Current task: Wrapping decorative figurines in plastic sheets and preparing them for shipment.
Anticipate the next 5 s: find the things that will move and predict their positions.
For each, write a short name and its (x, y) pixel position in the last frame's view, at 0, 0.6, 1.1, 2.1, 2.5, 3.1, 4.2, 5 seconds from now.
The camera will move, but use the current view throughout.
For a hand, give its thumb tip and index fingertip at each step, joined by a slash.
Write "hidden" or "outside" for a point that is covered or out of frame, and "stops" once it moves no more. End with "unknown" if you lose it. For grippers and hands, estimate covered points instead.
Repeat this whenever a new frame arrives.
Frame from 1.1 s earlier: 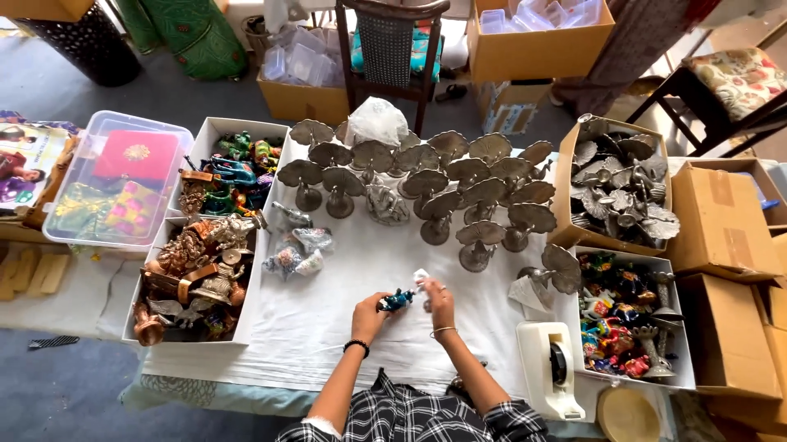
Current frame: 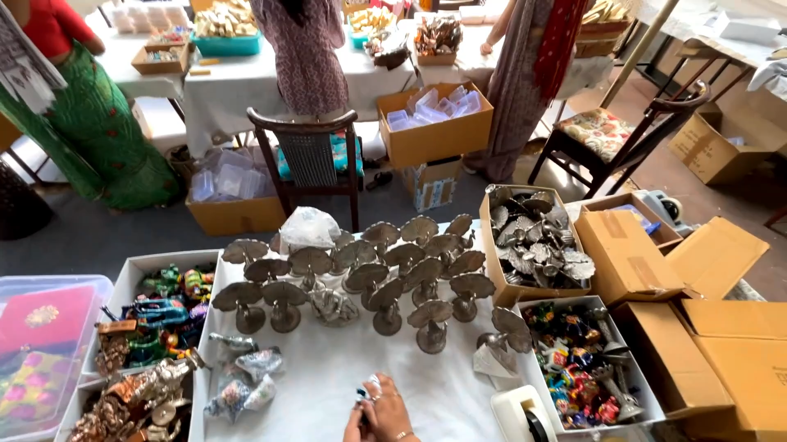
small blue painted figurine: (363, 395) (371, 405) (371, 412) (370, 426) (370, 421) (371, 414) hidden (372, 390)
small clear plastic wrap: (374, 384) (380, 388) (378, 396) (374, 412) (372, 407) (370, 400) hidden hidden
left hand: (357, 391)/(367, 383) (365, 407)/(369, 391) (348, 400)/(372, 392) (354, 399)/(374, 395) (341, 402)/(365, 392) (357, 405)/(379, 397) (347, 386)/(369, 375) (346, 395)/(377, 382)

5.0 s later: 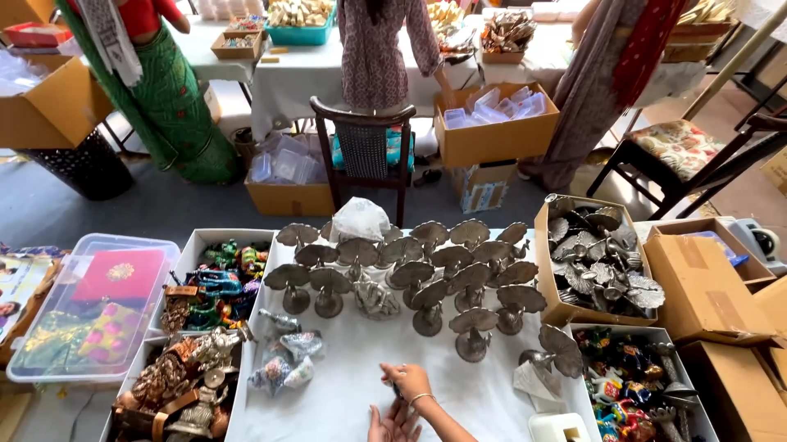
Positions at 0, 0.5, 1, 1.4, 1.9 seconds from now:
small blue painted figurine: (398, 399) (396, 411) (394, 424) (397, 429) hidden
right hand: (383, 369)/(387, 382) (374, 414)/(381, 396) (380, 388)/(387, 406) (400, 367)/(395, 387) (371, 432)/(375, 424)

